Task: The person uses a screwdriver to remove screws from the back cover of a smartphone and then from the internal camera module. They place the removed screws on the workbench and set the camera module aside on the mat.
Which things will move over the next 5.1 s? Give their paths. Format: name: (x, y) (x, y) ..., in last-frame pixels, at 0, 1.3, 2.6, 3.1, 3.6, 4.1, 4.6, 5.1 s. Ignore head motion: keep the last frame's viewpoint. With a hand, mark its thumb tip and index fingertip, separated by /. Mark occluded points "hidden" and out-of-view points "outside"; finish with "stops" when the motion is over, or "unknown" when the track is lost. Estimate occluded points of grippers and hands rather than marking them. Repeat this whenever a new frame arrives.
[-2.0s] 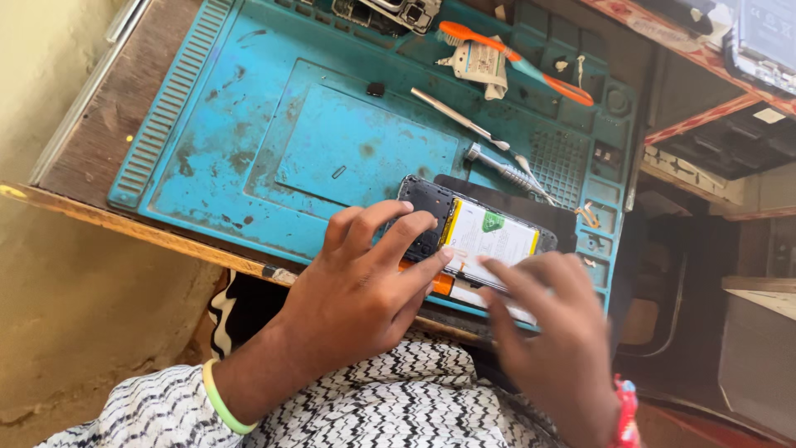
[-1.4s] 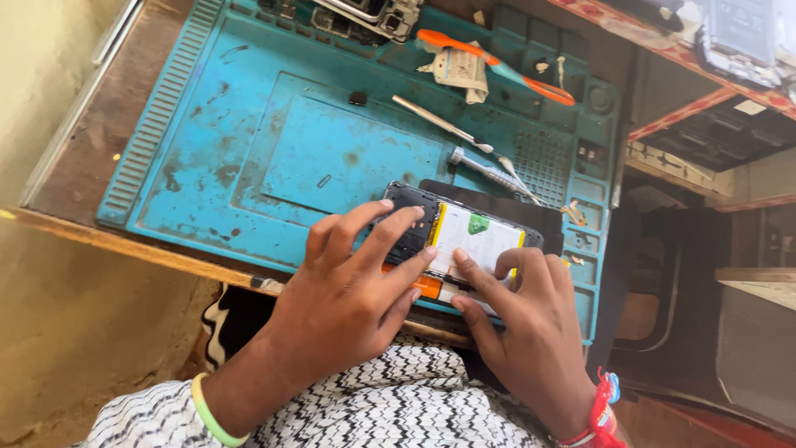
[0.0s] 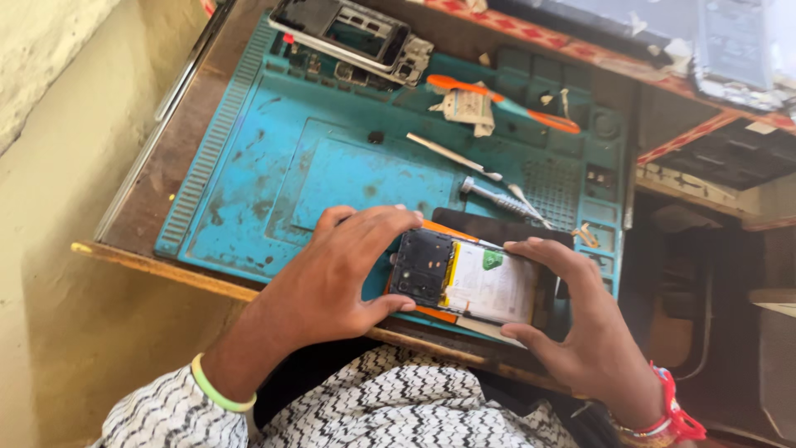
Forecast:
opened smartphone with exposed battery: (465, 276) (474, 292) stops
silver precision screwdriver: (501, 200) (609, 222) (549, 238) (551, 114) (512, 24) (506, 164) (427, 248) (533, 192)
gray phone back cover with small parts: hidden outside outside outside outside (436, 25) (348, 175) (326, 173)
left hand: (408, 307)/(413, 216) (385, 252)/(369, 177) (378, 248)/(358, 195) (376, 250)/(359, 193) (376, 256)/(359, 200) (335, 177)/(307, 130) (243, 146)/(218, 103) (192, 142)/(191, 114)
right hand: (503, 328)/(535, 241) (588, 186)/(555, 206) (514, 244)/(519, 251) (505, 106)/(519, 105) (507, 19)/outside (492, 119)/(509, 114) (420, 225)/(418, 217) (606, 144)/(475, 166)

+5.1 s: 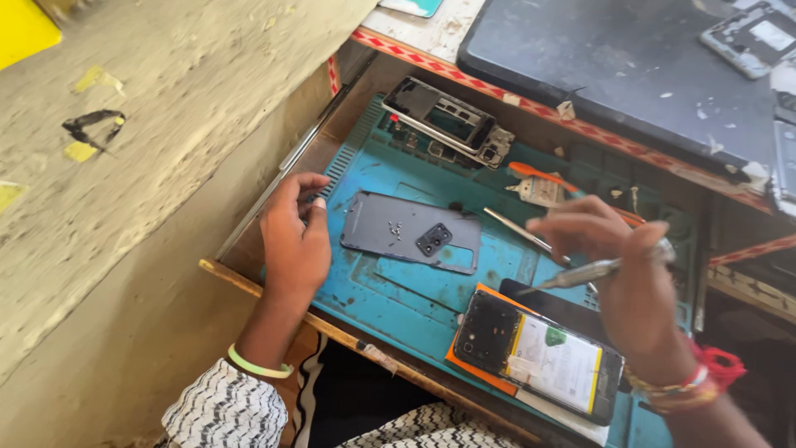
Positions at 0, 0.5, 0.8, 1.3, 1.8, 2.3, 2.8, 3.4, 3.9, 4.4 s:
silver precision screwdriver: (595, 270) (464, 206) (458, 216) (460, 220) (432, 204) (450, 209) (462, 218) (534, 227) (589, 249) (582, 257)
gray phone back cover with small parts: (412, 233) (419, 238) (414, 238) (419, 238) (422, 243) (422, 243) (423, 237) (430, 242) stops
left hand: (319, 198)/(324, 178) (351, 220)/(355, 205) (359, 226)/(363, 213) (358, 226)/(362, 208) (352, 223)/(353, 198) (355, 221)/(354, 201) (371, 225)/(372, 209) (358, 226)/(370, 221) (389, 226)/(393, 221) (371, 232)/(372, 215)
right hand: (657, 238)/(544, 243) (445, 212)/(443, 209) (439, 222)/(443, 216) (440, 227)/(442, 219) (413, 210)/(411, 202) (437, 211)/(437, 210) (449, 221)/(447, 217) (529, 224)/(511, 224) (598, 242)/(573, 244) (583, 250)/(559, 250)

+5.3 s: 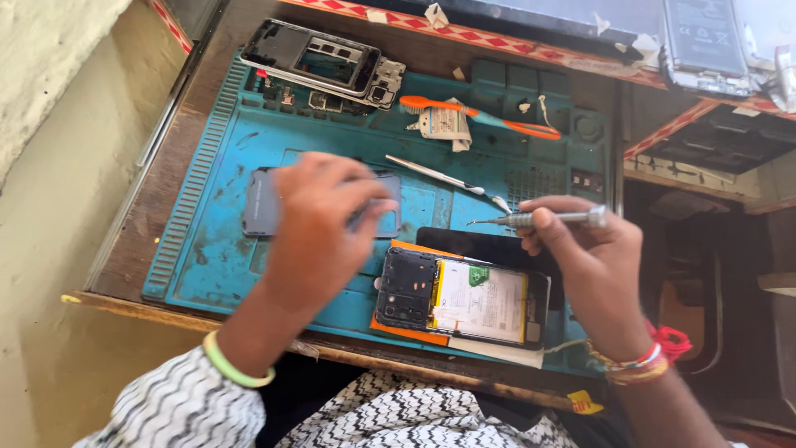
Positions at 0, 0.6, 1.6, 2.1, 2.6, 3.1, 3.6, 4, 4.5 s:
opened smartphone with exposed battery: (461, 299) (461, 299) (461, 299) (461, 299) (461, 299) (461, 299) (467, 290) (465, 281) (465, 282)
silver precision screwdriver: (544, 219) (564, 227) (575, 228) (571, 238) (544, 244) (549, 240) (557, 257) (494, 284) (492, 287)
left hand: (391, 210)/(385, 198) (464, 210)/(477, 199) (398, 195)/(400, 184) (393, 200)/(391, 194) (361, 286)/(357, 263) (362, 282)/(355, 264) (372, 302)/(361, 264) (379, 324)/(371, 269) (382, 325)/(370, 268)
right hand: (540, 216)/(526, 209) (555, 220)/(546, 214) (565, 218)/(554, 219) (564, 222)/(553, 225) (534, 233)/(531, 230) (541, 230)/(536, 229) (548, 246)/(536, 246) (488, 272)/(484, 275) (483, 279)/(480, 278)

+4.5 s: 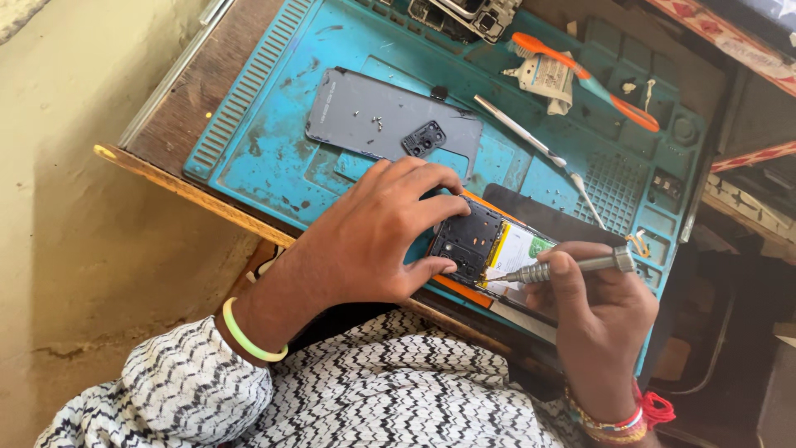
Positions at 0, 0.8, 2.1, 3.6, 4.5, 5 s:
opened smartphone with exposed battery: (506, 256) hidden (497, 256) (491, 253) (499, 261) (495, 270)
silver precision screwdriver: (563, 269) (563, 272) (524, 263) (500, 278) (577, 250) (618, 236)
right hand: (558, 258)/(549, 256) (556, 261)/(549, 259) (510, 285)/(535, 243) (517, 304)/(532, 283) (510, 312)/(504, 288) (627, 235)/(589, 237)

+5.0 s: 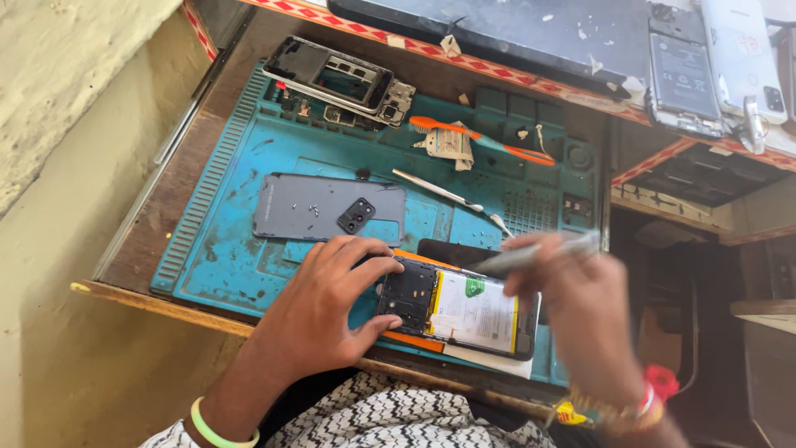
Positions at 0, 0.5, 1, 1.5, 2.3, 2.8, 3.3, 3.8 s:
silver precision screwdriver: (532, 255) (514, 245) (604, 287) (603, 320) (604, 320) (577, 323) (572, 317) (567, 318)
left hand: (395, 324)/(395, 266) (395, 323)/(393, 266) (389, 322)/(391, 266) (385, 321)/(387, 265) (387, 321)/(387, 265) (385, 325)/(385, 268) (388, 343)/(399, 255) (385, 338)/(398, 256)
right hand: (537, 253)/(511, 262) (510, 243)/(498, 237) (612, 276)/(583, 280) (586, 307)/(580, 310) (584, 310)/(583, 311) (569, 322)/(592, 293) (590, 334)/(600, 319) (582, 330)/(608, 317)

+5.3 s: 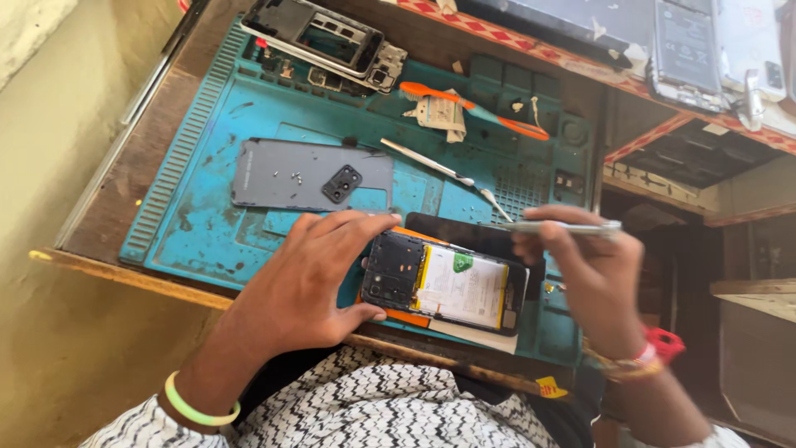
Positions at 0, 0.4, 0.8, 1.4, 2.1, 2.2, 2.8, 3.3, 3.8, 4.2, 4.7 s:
silver precision screwdriver: (557, 228) (525, 217) (552, 223) (583, 314) (588, 300) (589, 300) (587, 300) (564, 251) (559, 267) (559, 267) (549, 268)
right hand: (554, 229)/(537, 219) (516, 215)/(506, 204) (546, 219)/(531, 213) (579, 309)/(565, 298) (581, 290)/(569, 282) (581, 291)/(569, 283) (576, 290)/(567, 284) (535, 264)/(576, 219) (563, 277)/(571, 258) (555, 276)/(564, 257) (554, 275)/(572, 263)

